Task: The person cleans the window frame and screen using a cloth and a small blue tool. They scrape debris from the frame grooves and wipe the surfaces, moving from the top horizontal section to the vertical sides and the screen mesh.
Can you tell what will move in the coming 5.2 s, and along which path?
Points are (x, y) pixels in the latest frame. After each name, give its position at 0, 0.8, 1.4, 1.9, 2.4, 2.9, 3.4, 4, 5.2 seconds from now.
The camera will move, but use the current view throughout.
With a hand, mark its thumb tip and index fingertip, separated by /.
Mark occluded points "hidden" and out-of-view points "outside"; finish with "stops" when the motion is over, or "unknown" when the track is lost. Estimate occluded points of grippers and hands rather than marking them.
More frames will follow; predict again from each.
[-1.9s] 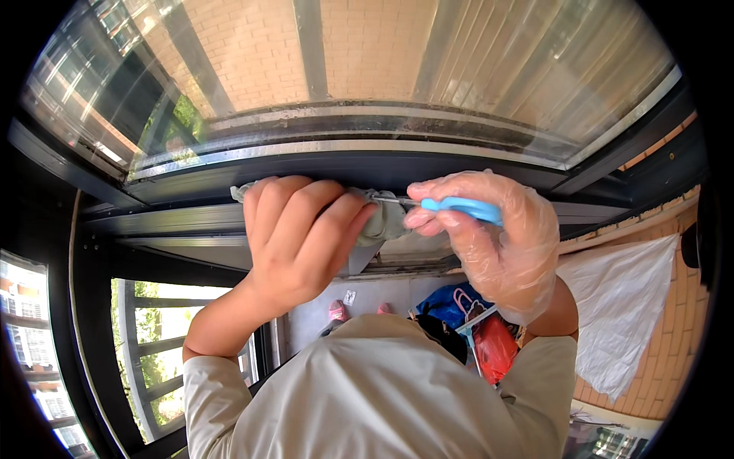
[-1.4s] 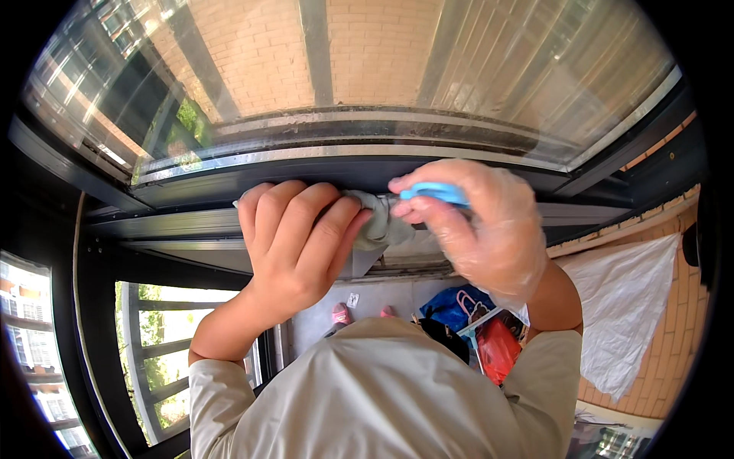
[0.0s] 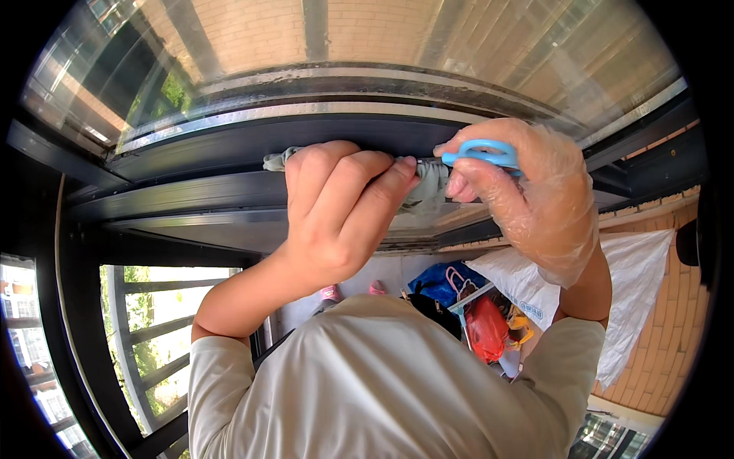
gray-green cloth: (422, 186) (457, 190) (540, 186) (542, 195) (543, 196) (535, 196) (511, 189) (476, 187) (383, 186)
small blue-handled scissors: (456, 157) (486, 168) (570, 179) (613, 181) (587, 183) (568, 179) (555, 180) (526, 174) (453, 162)
left hand: (397, 185)/(402, 163) (410, 204)/(427, 172) (516, 213)/(532, 184) (499, 203)/(530, 178) (489, 209)/(533, 186) (503, 188)/(530, 175) (479, 181)/(506, 167) (428, 182)/(462, 161) (326, 179)/(360, 139)
right hand: (461, 161)/(457, 146) (493, 169)/(481, 157) (575, 177)/(568, 170) (631, 186)/(625, 172) (606, 184)/(595, 174) (581, 187)/(580, 175) (570, 196)/(575, 179) (544, 191)/(551, 178) (478, 173)/(493, 162)

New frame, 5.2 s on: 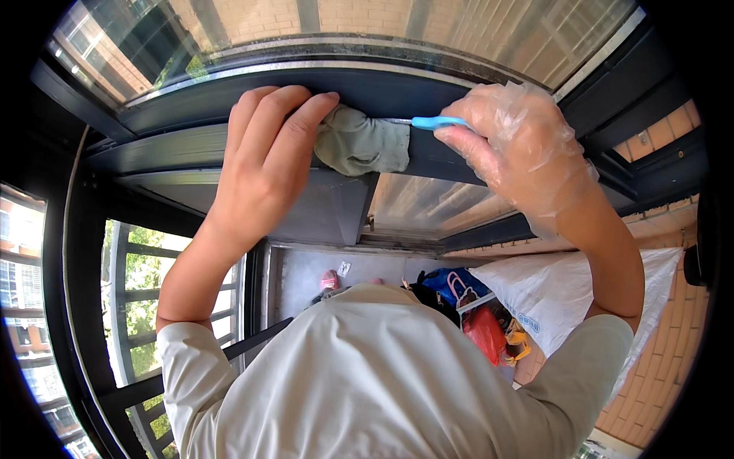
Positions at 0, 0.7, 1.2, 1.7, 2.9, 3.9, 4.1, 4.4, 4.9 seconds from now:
gray-green cloth: (353, 142) (378, 145) (359, 144) (352, 137) (167, 154) (236, 150) (245, 143) (225, 147) (140, 163)
small blue-handled scissors: (421, 122) (428, 123) (421, 127) (426, 120) hidden (237, 121) (254, 118) (242, 120) (180, 127)
left hand: (304, 135)/(331, 95) (329, 137)/(359, 108) (304, 147)/(320, 108) (316, 102)/(359, 83) (171, 161)/(173, 125) (211, 147)/(210, 130) (236, 155)/(223, 129) (212, 156)/(194, 125) (130, 176)/(112, 162)
right hand: (445, 132)/(464, 125) (453, 135)/(470, 128) (447, 144)/(455, 126) (448, 134)/(457, 118) (219, 155)/(212, 146) (243, 134)/(262, 123) (267, 127)/(273, 113) (251, 124)/(255, 107) (194, 136)/(189, 118)

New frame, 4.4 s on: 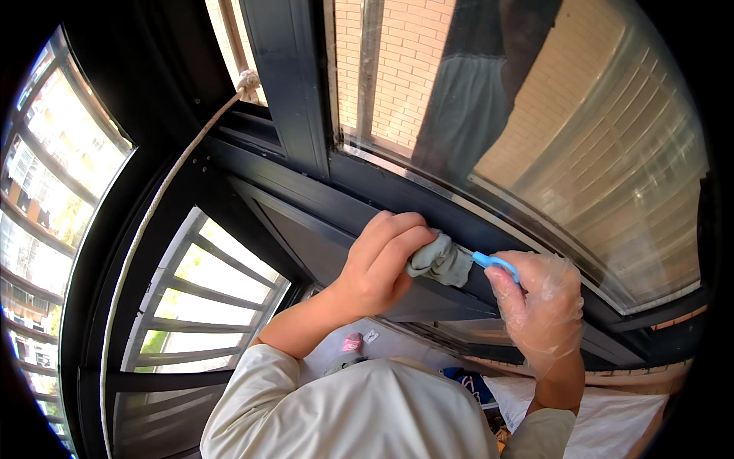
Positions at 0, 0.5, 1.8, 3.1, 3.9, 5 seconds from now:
gray-green cloth: (438, 259) (321, 209) (339, 215) (280, 154) (346, 219) hidden
small blue-handled scissors: (482, 259) (426, 230) (502, 303) (316, 220) (550, 309) (424, 336)
dark-framed sliding glass window: (522, 126) (522, 126) (571, 154) (530, 147) (595, 174) (629, 251)
left hand: (404, 249)/(424, 226) (293, 210)/(288, 188) (350, 213)/(341, 146) (264, 114)/(284, 112) (333, 159)/(356, 144) (460, 254)/(494, 194)
right hand: (490, 269)/(499, 257) (441, 251)/(448, 234) (506, 313)/(513, 300) (323, 255)/(313, 219) (553, 325)/(563, 308) (426, 354)/(424, 333)

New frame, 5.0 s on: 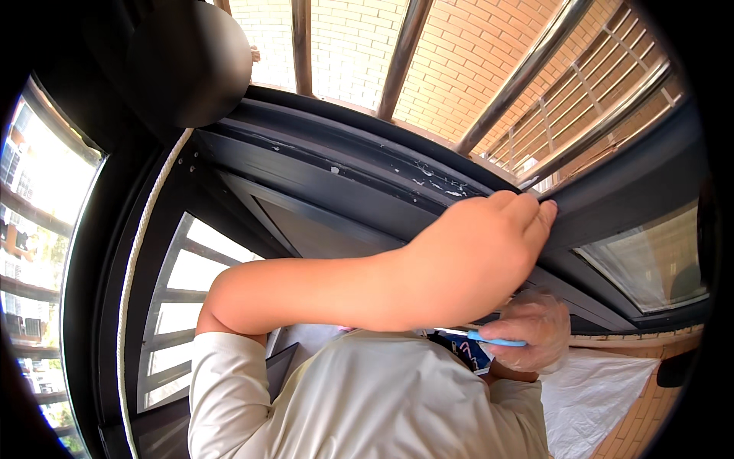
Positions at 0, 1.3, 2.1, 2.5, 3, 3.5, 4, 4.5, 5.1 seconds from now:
gray-green cloth: hidden (448, 223) (497, 240) (507, 265) (506, 253) (506, 255) (470, 238) (432, 228) (411, 219)
small blue-handled scissors: (475, 335) (530, 201) (548, 293) (539, 296) (542, 270) (538, 269) (523, 257) (513, 261) (510, 264)
left hand: (512, 258)/(548, 203) (414, 207)/(437, 198) (456, 252)/(477, 240) (466, 268)/(509, 261) (464, 248)/(495, 240) (469, 242)/(495, 237) (424, 226)/(451, 215) (377, 238)/(417, 212) (355, 210)/(383, 180)
right hand: (476, 351)/(477, 334) (548, 250)/(539, 210) (553, 322)/(559, 296) (542, 324)/(551, 299) (553, 298)/(553, 277) (552, 291)/(550, 274) (535, 278)/(533, 259) (529, 291)/(520, 258) (529, 293)/(524, 261)

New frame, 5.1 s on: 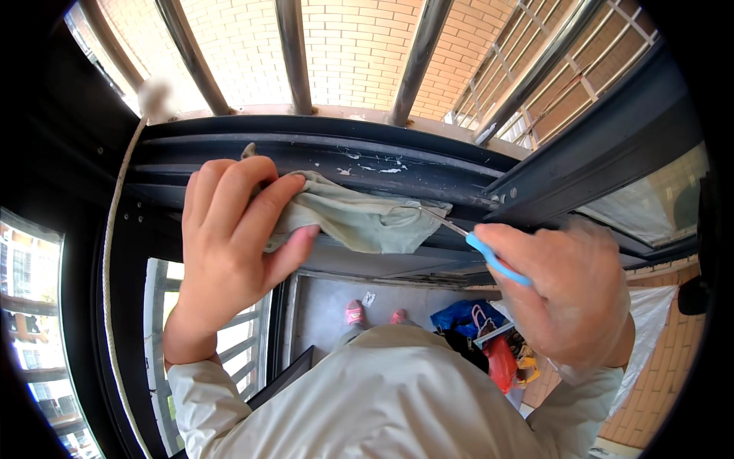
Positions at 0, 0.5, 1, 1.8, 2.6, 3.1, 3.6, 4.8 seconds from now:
gray-green cloth: (344, 216) (342, 218) (230, 201) (222, 198) (166, 214) (164, 207) (156, 205) (168, 194)
small blue-handled scissors: (474, 240) (445, 228) (266, 228) (333, 195) (172, 185) (176, 176) (163, 169) (146, 155)
left hand: (283, 222)/(297, 184) (277, 213)/(282, 186) (206, 201)/(198, 174) (196, 216)/(171, 178) (171, 225)/(152, 220) (148, 203)/(147, 194) (160, 213)/(143, 194) (182, 203)/(157, 183)
right hand: (506, 269)/(490, 233) (473, 255)/(454, 232) (311, 246)/(282, 209) (354, 213)/(335, 184) (196, 196)/(192, 179) (176, 179)/(190, 155) (168, 172)/(180, 159) (141, 151)/(170, 133)

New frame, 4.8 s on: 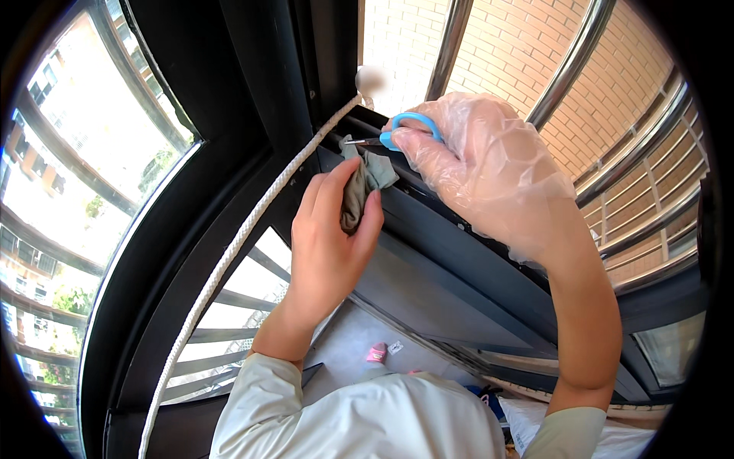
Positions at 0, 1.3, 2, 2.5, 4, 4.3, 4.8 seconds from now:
gray-green cloth: (362, 181) (355, 187) (536, 304) (392, 226) (483, 278) (543, 292) (560, 294)
small blue-handled scissors: (389, 139) (360, 145) (560, 303) (420, 197) (511, 274) (580, 338) (592, 393)
left hand: (371, 197)/(357, 164) (372, 192)/(358, 162) (513, 325)/(537, 295) (415, 235)/(407, 205) (477, 298)/(481, 263) (510, 310)/(534, 286) (523, 318)/(548, 290)
right hand: (401, 135)/(415, 136) (381, 168)/(387, 160) (563, 319)/(564, 294) (444, 226)/(442, 209) (522, 297)/(518, 268) (578, 350)/(577, 325) (598, 406)/(593, 389)

